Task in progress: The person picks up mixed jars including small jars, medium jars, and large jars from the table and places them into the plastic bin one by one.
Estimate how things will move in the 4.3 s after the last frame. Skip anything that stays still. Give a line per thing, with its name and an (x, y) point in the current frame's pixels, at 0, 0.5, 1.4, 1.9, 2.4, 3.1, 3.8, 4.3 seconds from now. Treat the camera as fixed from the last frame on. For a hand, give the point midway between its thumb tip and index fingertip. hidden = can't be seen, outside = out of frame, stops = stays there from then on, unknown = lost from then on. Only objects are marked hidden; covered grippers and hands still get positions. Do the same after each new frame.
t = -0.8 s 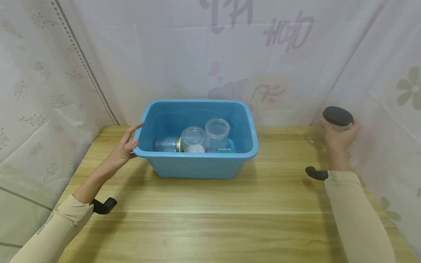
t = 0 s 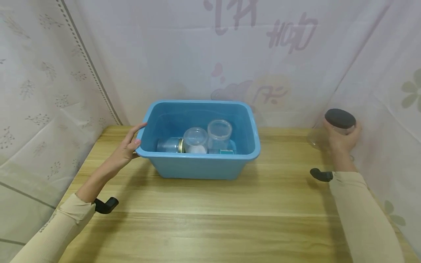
large clear jar with black lid: (332, 131) (330, 131) (320, 130) (319, 127) (314, 125) (306, 120) (298, 117) (293, 112)
right hand: (348, 120) (347, 120) (338, 119) (335, 116) (330, 114) (319, 110) (309, 106) (304, 100)

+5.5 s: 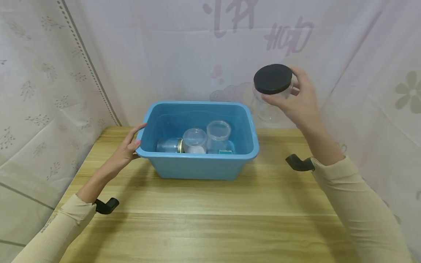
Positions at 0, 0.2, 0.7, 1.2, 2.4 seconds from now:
large clear jar with black lid: (272, 94) (266, 91) (251, 87) (239, 95) (212, 130)
right hand: (281, 81) (275, 79) (253, 83) (233, 94) (206, 119)

